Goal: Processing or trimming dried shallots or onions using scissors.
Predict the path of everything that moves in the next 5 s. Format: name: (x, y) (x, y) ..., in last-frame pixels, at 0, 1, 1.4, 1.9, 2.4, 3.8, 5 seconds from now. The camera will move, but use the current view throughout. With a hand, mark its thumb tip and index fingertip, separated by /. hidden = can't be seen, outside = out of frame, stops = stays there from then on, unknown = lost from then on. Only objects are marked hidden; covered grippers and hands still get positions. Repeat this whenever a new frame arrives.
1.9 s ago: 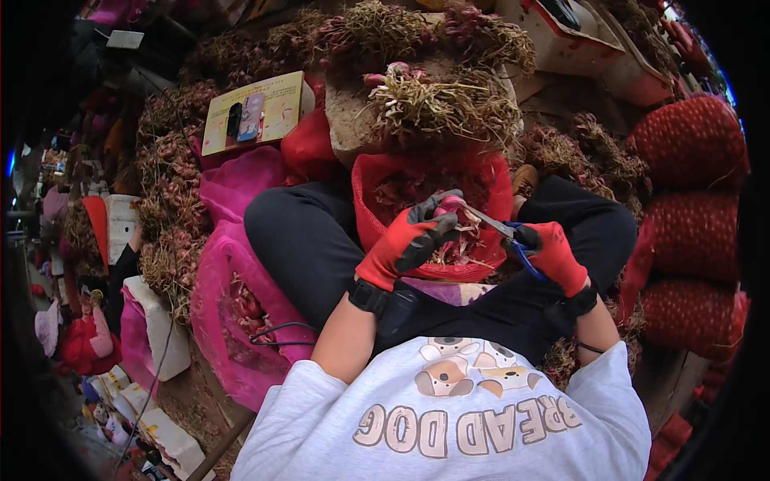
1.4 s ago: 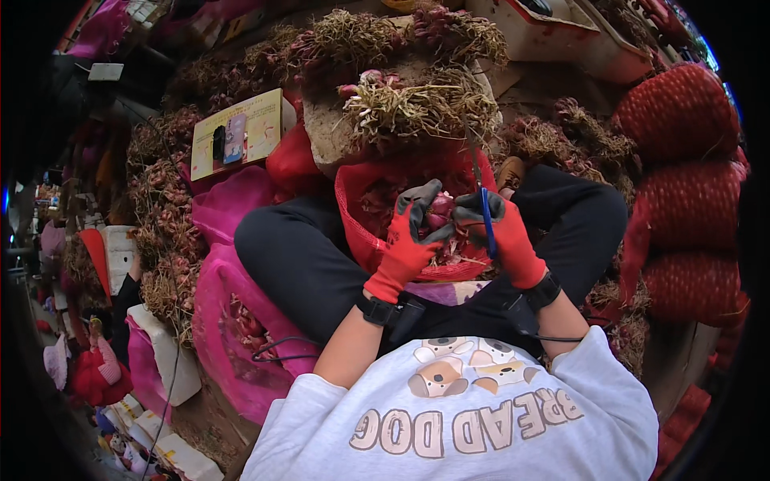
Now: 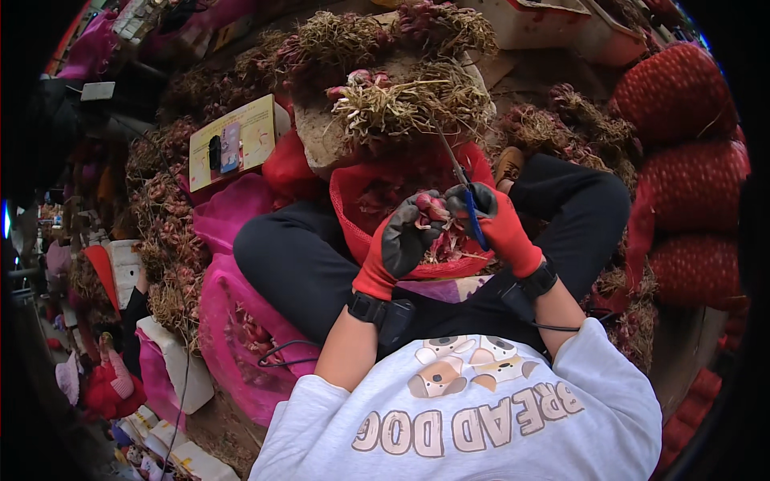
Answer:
blue-handled scissors: (466, 186) (454, 190) (442, 196) (456, 191) (442, 192) (481, 158) (453, 182)
small cluster of shallots: (431, 208) (426, 203) (431, 210) (426, 202) (429, 206) (450, 181) (423, 190)
left hand: (408, 207)/(429, 196) (422, 215)/(421, 192) (434, 234)/(435, 208) (431, 229)/(432, 211) (433, 234)/(424, 215) (435, 227)/(429, 207) (412, 201)/(412, 178)
right hand: (456, 214)/(453, 193) (438, 225)/(435, 192) (443, 220)/(443, 193) (441, 216)/(437, 197) (435, 216)/(435, 204) (465, 177)/(457, 161) (443, 201)/(439, 178)

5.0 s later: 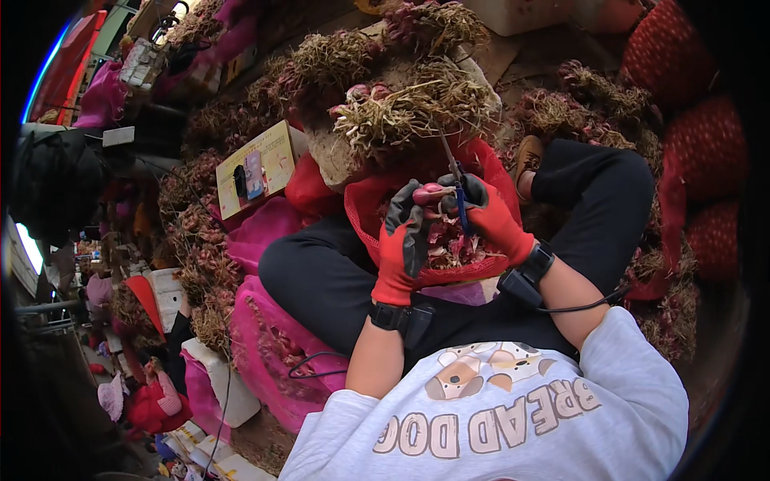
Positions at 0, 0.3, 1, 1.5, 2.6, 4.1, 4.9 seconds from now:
blue-handled scissors: (458, 183) (460, 173) (463, 192) (477, 175) (527, 69) (518, 129) (556, 133)
small cluster of shallots: (430, 195) (404, 204) hidden hidden hidden hidden hidden
clump of cut dried stalks: (445, 99) (445, 99) (445, 99) (445, 99) (445, 99) (424, 189) hidden
red mesh bag of peelings: (431, 216) (431, 216) (431, 216) (431, 216) (431, 216) (431, 216) (450, 222)
left hand: (419, 207)/(418, 185) (389, 217)/(387, 190) (314, 349)/(302, 341) (286, 347)/(283, 339) (332, 70)/(314, 35) (405, 172)/(391, 156) (504, 238)/(494, 224)
right hand: (449, 204)/(444, 181) (452, 195)/(442, 179) (462, 211)/(452, 199) (468, 192)/(459, 181) (531, 95)/(542, 77) (498, 149)/(508, 137) (551, 164)/(544, 153)

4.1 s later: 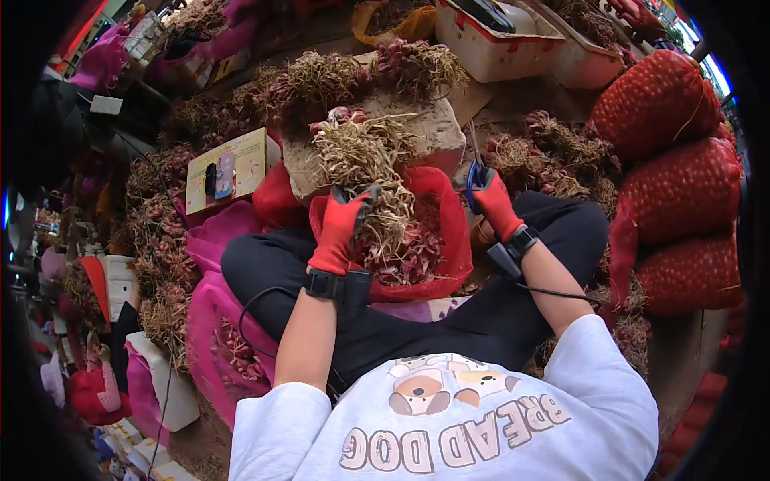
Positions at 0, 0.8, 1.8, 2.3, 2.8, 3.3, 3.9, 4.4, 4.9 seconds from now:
blue-handled scissors: (478, 166) (511, 170) (500, 145) (451, 170) (433, 158) (449, 139) (478, 113) (415, 127) (423, 182)
bunch of shallots with dried stalks: (349, 142) (349, 142) (349, 142) (349, 142) (374, 139) (379, 127) (372, 136) (368, 102) (378, 117)
red mesh bag of peelings: (397, 238) (405, 247) (414, 230) (407, 230) stops
left hand: (371, 191)/(360, 176) (454, 266)/(445, 253) (362, 234)/(345, 214) (307, 136)/(294, 111) (338, 146)/(326, 126) (347, 134)/(349, 132) (330, 144)/(331, 141) (328, 146)/(332, 146) (326, 153)/(310, 149)
right hand: (457, 182)/(468, 173) (503, 196)/(498, 186) (487, 164)/(501, 156) (465, 182)/(468, 165) (443, 174)/(442, 160) (449, 152)/(459, 143) (469, 129)/(475, 123) (418, 139)/(433, 135) (422, 195)/(422, 200)

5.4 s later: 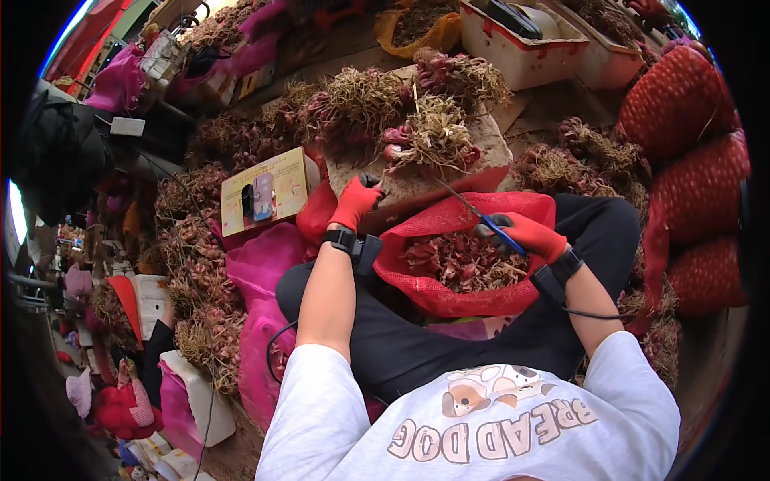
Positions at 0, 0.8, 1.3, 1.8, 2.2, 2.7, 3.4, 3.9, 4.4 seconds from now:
blue-handled scissors: (478, 215) (474, 203) (494, 206) (485, 228) (498, 206) (502, 252) (498, 265) (495, 264) (493, 270)
single shallot: (380, 185) (397, 187) (464, 234) (461, 239) (470, 245) (433, 227) (446, 225) (462, 239) hidden
left hand: (379, 189)/(379, 184) (390, 185)/(399, 175) (464, 250)/(457, 226) (460, 245)/(462, 227) (459, 241)/(456, 223) (415, 225)/(430, 222) (434, 225)/(447, 215) (461, 252)/(468, 238) (470, 265)/(470, 252)
right hand: (486, 230)/(482, 236) (474, 214)/(469, 222) (479, 234)/(471, 233) (472, 248)/(471, 241) (484, 234)/(481, 230) (497, 276)/(504, 258) (496, 289)/(509, 267) (490, 294)/(507, 265) (497, 292)/(505, 274)

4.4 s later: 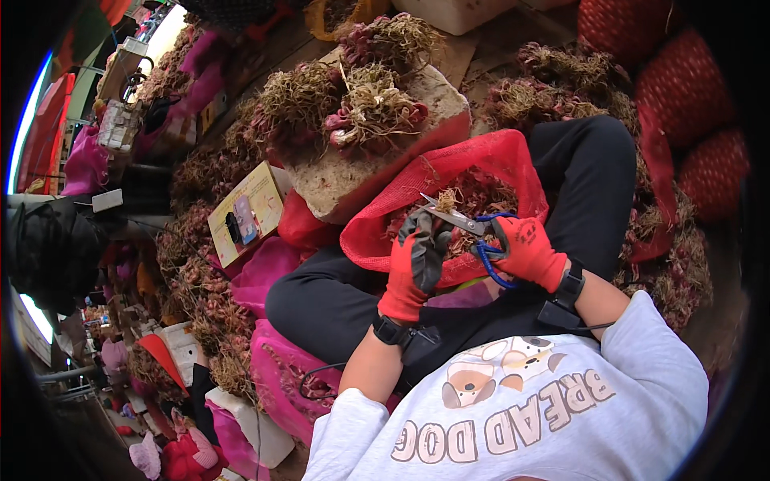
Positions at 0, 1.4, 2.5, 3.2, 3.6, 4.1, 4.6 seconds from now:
blue-handled scissors: (474, 227) (435, 199) (458, 195) (468, 188) (465, 178) (465, 176) (461, 182)
single shallot: hidden hidden (429, 221) (430, 220) (299, 349) hidden hidden
left hand: (443, 230)/(439, 217) (445, 240)/(429, 204) (430, 226)/(423, 203) (418, 219)/(427, 219) (295, 345)/(291, 333) (300, 381)/(298, 380) (349, 177)/(329, 157)
right hand: (484, 250)/(488, 229) (444, 228)/(442, 213) (455, 218)/(450, 210) (462, 215)/(456, 208) (469, 197)/(472, 188) (464, 199)/(464, 187) (460, 200)/(469, 195)

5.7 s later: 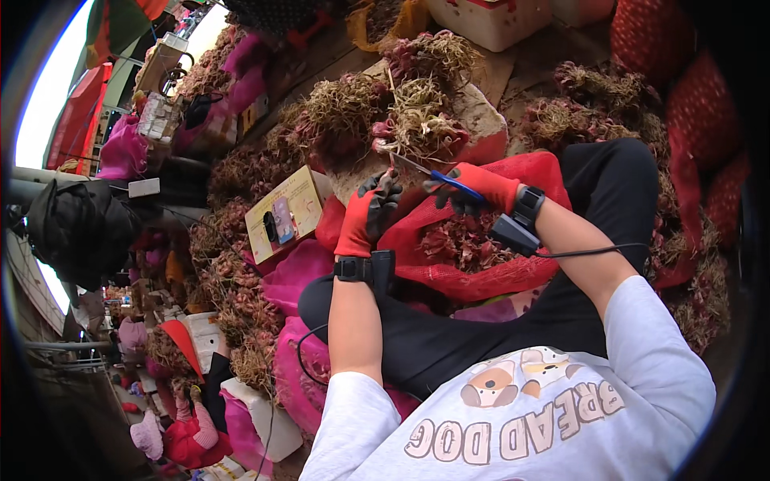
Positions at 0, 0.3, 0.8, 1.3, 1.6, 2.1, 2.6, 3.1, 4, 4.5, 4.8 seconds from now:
blue-handled scissors: (436, 176) (489, 172) (490, 192) (509, 177) (494, 196) (505, 218) (501, 233) (499, 231) (502, 233) (502, 237) (499, 208)
single shallot: (386, 179) (438, 200) (476, 231) (467, 206) (472, 217) (438, 214) (452, 227) (453, 224) (445, 217) (452, 217) (479, 224)
left hand: (384, 175)/(393, 176) (430, 199)/(447, 198) (472, 233)/(474, 217) (458, 229)/(457, 206) (471, 232)/(472, 217) (440, 226)/(434, 209) (449, 244)/(459, 237) (449, 239)/(453, 226) (446, 228)/(440, 208) (439, 220)/(453, 218) (472, 229)/(475, 227)
right hand: (433, 186)/(430, 195) (482, 196)/(475, 195) (483, 213)/(480, 217) (491, 200)/(482, 199) (482, 220)/(472, 224) (502, 248)/(511, 220) (502, 259)/(513, 231) (501, 255)/(513, 228) (503, 256)/(511, 244) (499, 254)/(504, 247) (487, 235)/(484, 221)

